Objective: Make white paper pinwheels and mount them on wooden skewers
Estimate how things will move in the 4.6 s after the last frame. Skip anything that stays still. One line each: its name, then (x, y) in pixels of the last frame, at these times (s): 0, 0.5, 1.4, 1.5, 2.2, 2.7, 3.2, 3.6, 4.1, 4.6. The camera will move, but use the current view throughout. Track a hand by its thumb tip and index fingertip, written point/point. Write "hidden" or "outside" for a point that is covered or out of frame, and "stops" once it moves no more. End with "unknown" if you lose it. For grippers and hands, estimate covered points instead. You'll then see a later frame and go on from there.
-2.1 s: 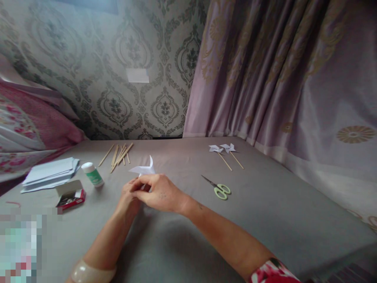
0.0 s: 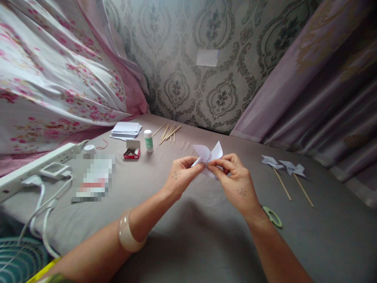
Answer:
white paper pinwheel: (208, 159) (207, 160) (209, 159) (209, 159) (209, 159) (209, 160) (205, 158) (207, 163) stops
left hand: (210, 164)/(209, 165) (208, 165)/(207, 167) (209, 166)/(209, 166) (209, 166)/(209, 166) (209, 165)/(209, 164) (208, 168)/(208, 167) (208, 167)/(206, 166) (203, 171)/(208, 166) stops
right hand: (210, 165)/(208, 165) (208, 166)/(208, 166) (209, 166)/(208, 166) (209, 166)/(208, 166) (210, 165)/(208, 168) (208, 166)/(208, 169) (206, 165)/(206, 168) (206, 173)/(209, 171) (205, 173)/(207, 173) (204, 170)/(205, 172)

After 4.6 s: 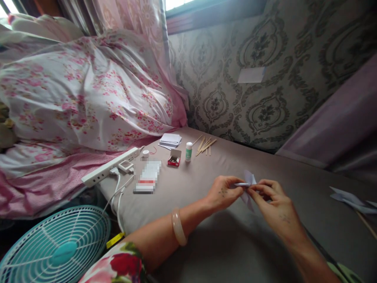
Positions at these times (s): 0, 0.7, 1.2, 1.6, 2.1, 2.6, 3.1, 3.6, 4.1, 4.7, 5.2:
white paper pinwheel: (249, 184) (249, 184) (250, 185) (251, 184) (262, 181) (260, 178) (261, 180) (259, 183) (257, 183) (256, 185) (275, 181)
left hand: (243, 189)/(249, 186) (246, 188)/(252, 188) (243, 190)/(251, 188) (248, 192)/(252, 187) (258, 182)/(257, 177) (258, 183)/(253, 179) (261, 185)/(253, 182) (260, 186)/(252, 186) (250, 182)/(247, 183) (252, 182)/(248, 184) (213, 162)/(216, 161)
right hand: (247, 188)/(247, 190) (248, 185)/(247, 188) (248, 185)/(248, 188) (248, 184)/(249, 188) (297, 173)/(263, 176) (258, 181)/(254, 178) (257, 183)/(253, 182) (256, 183)/(251, 182) (257, 183)/(253, 184) (254, 185)/(250, 183) (271, 180)/(270, 180)

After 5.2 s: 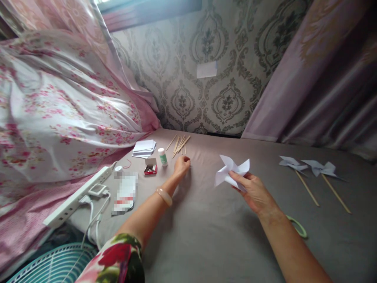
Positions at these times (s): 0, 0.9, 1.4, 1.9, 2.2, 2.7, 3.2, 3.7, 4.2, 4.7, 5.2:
white paper pinwheel: (232, 172) (235, 170) (237, 170) (238, 168) (243, 167) (264, 165) (266, 159) (232, 162) (227, 169) (228, 168) (220, 186)
wooden skewer: (184, 144) (189, 144) (193, 147) (194, 146) (203, 147) (212, 177) (210, 187) (201, 190) (197, 189) (198, 188) (201, 175)
left hand: (189, 162)/(192, 161) (185, 154)/(185, 151) (184, 150)/(183, 149) (186, 150)/(187, 149) (191, 148)/(190, 149) (203, 165)/(202, 164) (208, 171)/(200, 164) (202, 173)/(203, 164) (201, 173)/(201, 165) (204, 175)/(205, 166) (205, 176)/(206, 167)
right hand: (228, 173)/(230, 171) (233, 171)/(230, 170) (235, 170)/(232, 171) (237, 169)/(234, 168) (243, 168)/(239, 166) (261, 166)/(259, 164) (263, 160)/(265, 157) (229, 165)/(230, 160) (223, 172)/(223, 167) (222, 170)/(223, 166) (219, 183)/(215, 181)

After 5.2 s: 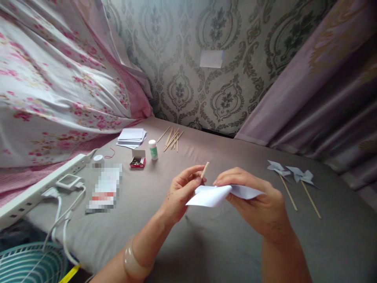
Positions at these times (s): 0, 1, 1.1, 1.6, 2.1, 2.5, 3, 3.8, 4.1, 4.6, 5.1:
white paper pinwheel: (223, 194) (223, 197) (223, 197) (224, 197) (224, 197) (222, 189) (214, 172) (232, 158) (249, 158) (235, 148) (226, 144)
wooden skewer: (200, 178) (209, 180) (209, 180) (211, 181) (211, 181) (210, 180) (211, 179) (212, 177) (224, 179) (222, 175) (216, 172)
left hand: (202, 179)/(204, 168) (201, 188)/(206, 179) (202, 188)/(206, 180) (202, 189)/(207, 182) (203, 190)/(208, 183) (202, 192)/(207, 181) (206, 186)/(205, 183) (212, 187)/(210, 186) (217, 193)/(216, 193) (221, 194)/(218, 194) (216, 190)/(215, 189)
right hand: (220, 190)/(217, 188) (219, 193)/(213, 186) (219, 193)/(213, 185) (219, 193)/(215, 187) (219, 193)/(215, 187) (216, 187)/(213, 178) (210, 175)/(209, 171) (232, 161)/(230, 160) (252, 160)/(250, 157) (269, 154)/(258, 153) (233, 173)/(221, 168)

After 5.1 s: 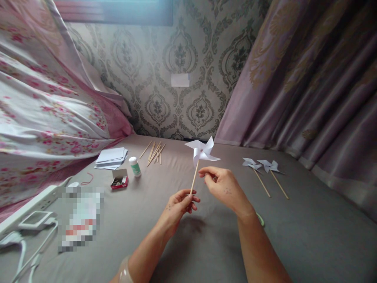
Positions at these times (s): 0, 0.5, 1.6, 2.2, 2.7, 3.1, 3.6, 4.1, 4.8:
white paper pinwheel: (202, 151) (202, 152) (208, 152) (209, 153) (217, 183) (217, 183) (216, 183) (215, 178) (188, 172)
wooden skewer: (194, 178) (195, 179) (199, 180) (200, 180) (198, 175) (195, 176) (195, 177) (192, 178) (188, 200)
left hand: (196, 194)/(196, 194) (197, 195)/(197, 194) (200, 197)/(200, 198) (200, 197)/(200, 198) (199, 196)/(198, 196) (197, 196)/(196, 195) (196, 195)/(196, 195) (194, 195)/(193, 195) (192, 188)/(185, 178)
right hand: (207, 175)/(197, 173) (218, 173)/(207, 169) (228, 166)/(224, 154) (230, 171)/(224, 154) (235, 168)/(228, 164) (228, 182)/(224, 180) (220, 185)/(218, 180) (219, 180)/(218, 177) (193, 174)/(194, 171)

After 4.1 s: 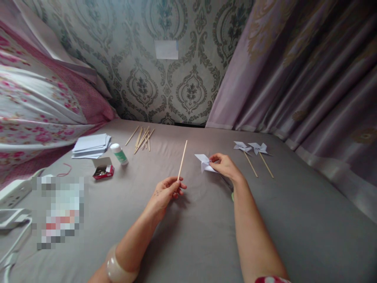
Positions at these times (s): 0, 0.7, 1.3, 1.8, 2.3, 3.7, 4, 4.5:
white paper pinwheel: (206, 163) (175, 159) (157, 170) (151, 168) (144, 171) (143, 171) (141, 174) (139, 176)
wooden skewer: (182, 164) (178, 186) (175, 184) stops
left hand: (184, 181)/(183, 181) (181, 175)/(174, 164) (163, 173)/(164, 173) (160, 169)/(163, 166) (157, 176)/(161, 169) (156, 176)/(158, 171) (156, 177)/(157, 174) (156, 179)/(156, 174)
right hand: (210, 164)/(209, 161) (182, 160)/(183, 157) (166, 169)/(169, 167) (162, 170)/(171, 162) (165, 172)/(171, 163) (162, 174)/(163, 173) (163, 175)/(162, 175) (166, 176)/(164, 175)

